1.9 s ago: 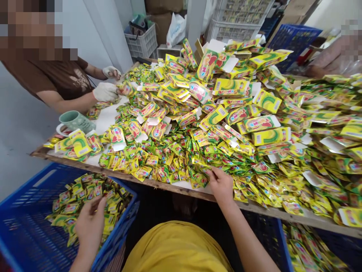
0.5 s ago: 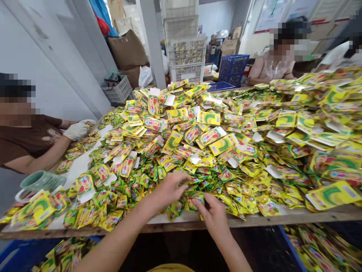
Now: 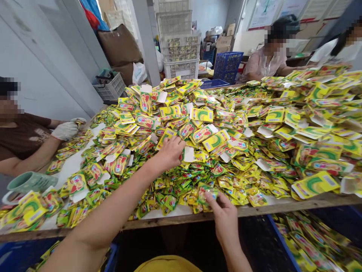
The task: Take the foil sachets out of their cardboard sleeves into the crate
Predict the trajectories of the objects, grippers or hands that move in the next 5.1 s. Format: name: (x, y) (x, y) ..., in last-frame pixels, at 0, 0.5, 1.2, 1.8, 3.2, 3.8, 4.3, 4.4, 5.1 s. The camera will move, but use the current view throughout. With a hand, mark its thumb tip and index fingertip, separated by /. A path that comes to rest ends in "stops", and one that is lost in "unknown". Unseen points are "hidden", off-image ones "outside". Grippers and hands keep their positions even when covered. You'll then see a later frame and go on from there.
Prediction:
yellow-green cardboard sleeve: (182, 154) (168, 201) (154, 252) (154, 259) hidden hidden hidden hidden hidden
bunch of foil sachets: (208, 196) (174, 195) (153, 236) hidden hidden hidden hidden hidden hidden
left hand: (179, 161)/(183, 152) (172, 205)/(170, 199) (160, 253)/(163, 234) (153, 235)/(158, 231) (67, 260)/(65, 261) (159, 209)/(160, 201) (162, 208)/(159, 194) (163, 208)/(161, 194) (159, 204)/(158, 194)
right hand: (206, 194)/(206, 196) (174, 196)/(179, 205) (156, 235)/(157, 240) (157, 230)/(159, 233) (171, 186)/(168, 191) (164, 203)/(165, 200) (161, 199)/(163, 197) (163, 198)/(164, 195) (157, 204)/(160, 198)

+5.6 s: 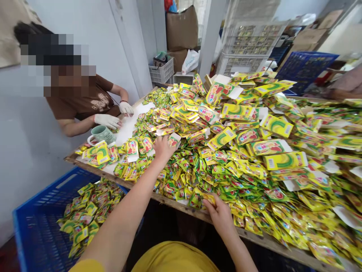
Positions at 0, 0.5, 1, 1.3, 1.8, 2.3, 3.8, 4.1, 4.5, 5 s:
yellow-green cardboard sleeve: (171, 141) (198, 182) (204, 208) (199, 244) (197, 248) (193, 243) (196, 245) (197, 248) (195, 249) (184, 233)
bunch of foil sachets: (209, 200) (224, 174) (212, 201) (202, 224) (197, 236) hidden hidden hidden hidden hidden
left hand: (175, 146)/(169, 137) (194, 187)/(197, 167) (209, 217)/(207, 200) (209, 240)/(204, 223) (206, 254)/(207, 240) (200, 252)/(205, 235) (199, 225)/(199, 222) (201, 229)/(201, 230) (199, 241)/(200, 238) (185, 228)/(185, 225)
right hand: (204, 199)/(206, 200) (218, 177)/(219, 181) (215, 204)/(209, 200) (203, 221)/(205, 222) (199, 231)/(201, 239) (191, 242)/(193, 247) (206, 227)/(201, 224) (204, 233)/(202, 230) (204, 243)/(202, 235) (201, 212)/(199, 206)

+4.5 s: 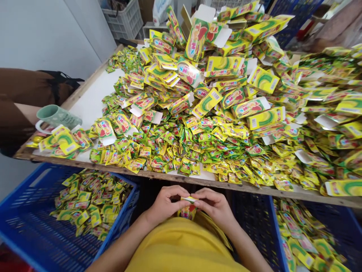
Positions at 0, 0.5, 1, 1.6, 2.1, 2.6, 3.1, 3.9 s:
yellow-green cardboard sleeve: (187, 209) (176, 199) hidden hidden hidden hidden hidden hidden
yellow-green cardboard sleeve: (152, 116) (152, 116) (152, 116) (150, 114) (188, 150) (194, 187) (188, 207) (193, 208)
bunch of foil sachets: hidden hidden (192, 164) (196, 174) (207, 141) (202, 180) (188, 199) (195, 195)
left hand: (190, 202)/(191, 200) (176, 195)/(177, 192) (99, 187)/(92, 184) (148, 114)/(155, 109) (187, 154)/(187, 141) (204, 190)/(203, 179) (199, 217)/(198, 200) (194, 200)/(202, 200)
right hand: (194, 203)/(192, 197) (191, 179)/(188, 174) (195, 167)/(190, 161) (201, 176)/(196, 176) (207, 145)/(208, 138) (205, 178)/(197, 172) (189, 203)/(187, 207) (199, 197)/(197, 203)

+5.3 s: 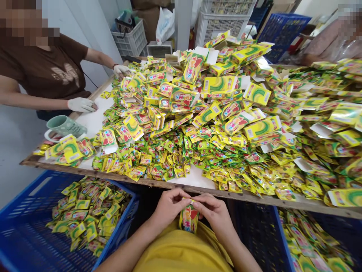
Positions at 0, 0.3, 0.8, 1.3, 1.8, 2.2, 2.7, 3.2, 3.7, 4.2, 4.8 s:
yellow-green cardboard sleeve: (189, 217) (188, 221) (114, 201) hidden hidden hidden hidden hidden hidden hidden hidden
yellow-green cardboard sleeve: hidden hidden hidden hidden hidden hidden (154, 116) (132, 104) (192, 187) (191, 198) (186, 212)
bunch of foil sachets: hidden hidden (211, 171) (206, 171) (205, 173) (187, 179) (198, 182) (203, 178) (207, 176) (204, 180) (186, 197)
left hand: (192, 200)/(191, 200) (192, 217)/(191, 212) (110, 196)/(107, 195) (177, 172)/(182, 171) (185, 158)/(182, 145) (186, 173)/(184, 155) (151, 118)/(154, 110) (139, 103)/(144, 99) (204, 196)/(200, 184) (199, 195)/(197, 189) (192, 213)/(197, 202)
right hand: (193, 203)/(191, 201) (195, 215)/(189, 210) (212, 175)/(209, 174) (207, 168)/(210, 170) (203, 173)/(204, 172) (184, 181)/(185, 176) (199, 182)/(196, 178) (201, 179)/(203, 182) (207, 175)/(207, 177) (203, 186)/(208, 192) (193, 205)/(185, 195)

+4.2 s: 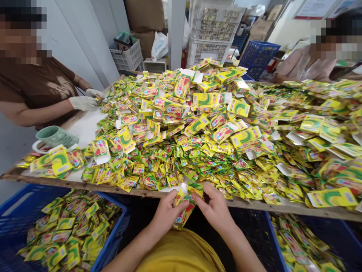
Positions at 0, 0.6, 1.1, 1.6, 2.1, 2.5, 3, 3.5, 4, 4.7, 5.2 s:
yellow-green cardboard sleeve: (183, 207) (178, 222) (180, 228) (182, 229) (178, 227) (177, 229) (172, 229) hidden hidden hidden hidden
yellow-green cardboard sleeve: (126, 140) (126, 140) (126, 140) (126, 140) (126, 140) (126, 140) (126, 140) (126, 140) (126, 140) (119, 132) (178, 181)
bunch of foil sachets: (195, 188) (178, 206) (178, 216) hidden hidden hidden hidden hidden hidden hidden hidden
bunch of foil sachets: hidden hidden hidden hidden hidden hidden hidden (197, 178) (180, 180) (188, 185) (187, 177)
left hand: (190, 203)/(189, 197) (184, 222)/(189, 211) (188, 230)/(188, 212) (183, 216)/(188, 218) (181, 208)/(181, 206) (181, 220)/(181, 219) (174, 220)/(177, 213) (83, 210)/(76, 208) (161, 187)/(167, 186) (126, 133)/(118, 122) (186, 183)/(184, 183)
right hand: (194, 193)/(199, 200) (185, 214)/(178, 203) (177, 223)/(179, 224) (184, 215)/(184, 212) (183, 209)/(181, 208) (184, 218)/(183, 218) (173, 185)/(170, 179) (200, 177)/(196, 182) (187, 181)/(181, 179) (190, 190)/(187, 183) (189, 176)/(186, 174)

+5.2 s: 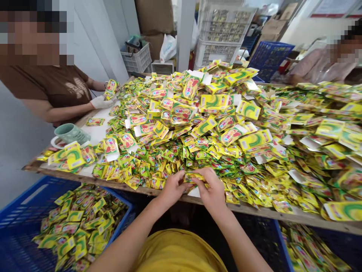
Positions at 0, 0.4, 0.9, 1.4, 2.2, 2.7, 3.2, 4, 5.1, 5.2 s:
yellow-green cardboard sleeve: (184, 181) (187, 180) (184, 181) (184, 185) (188, 184) (190, 186) (188, 181) (191, 180) (194, 188) (190, 184)
left hand: (193, 184)/(190, 183) (191, 185)/(188, 181) (188, 187)/(188, 181) (187, 185)/(191, 174) (192, 184)/(194, 176) (199, 188)/(199, 174) (195, 183)/(197, 176) (199, 186)/(197, 175) (199, 193)/(200, 185) (197, 189)/(196, 182)
right hand: (197, 177)/(194, 175) (195, 182)/(187, 178) (192, 185)/(187, 181) (190, 177)/(191, 173) (194, 183)/(190, 180) (200, 179)/(194, 180) (193, 178)/(184, 172) (198, 176)/(190, 174) (193, 193)/(191, 188) (203, 186)/(201, 175)

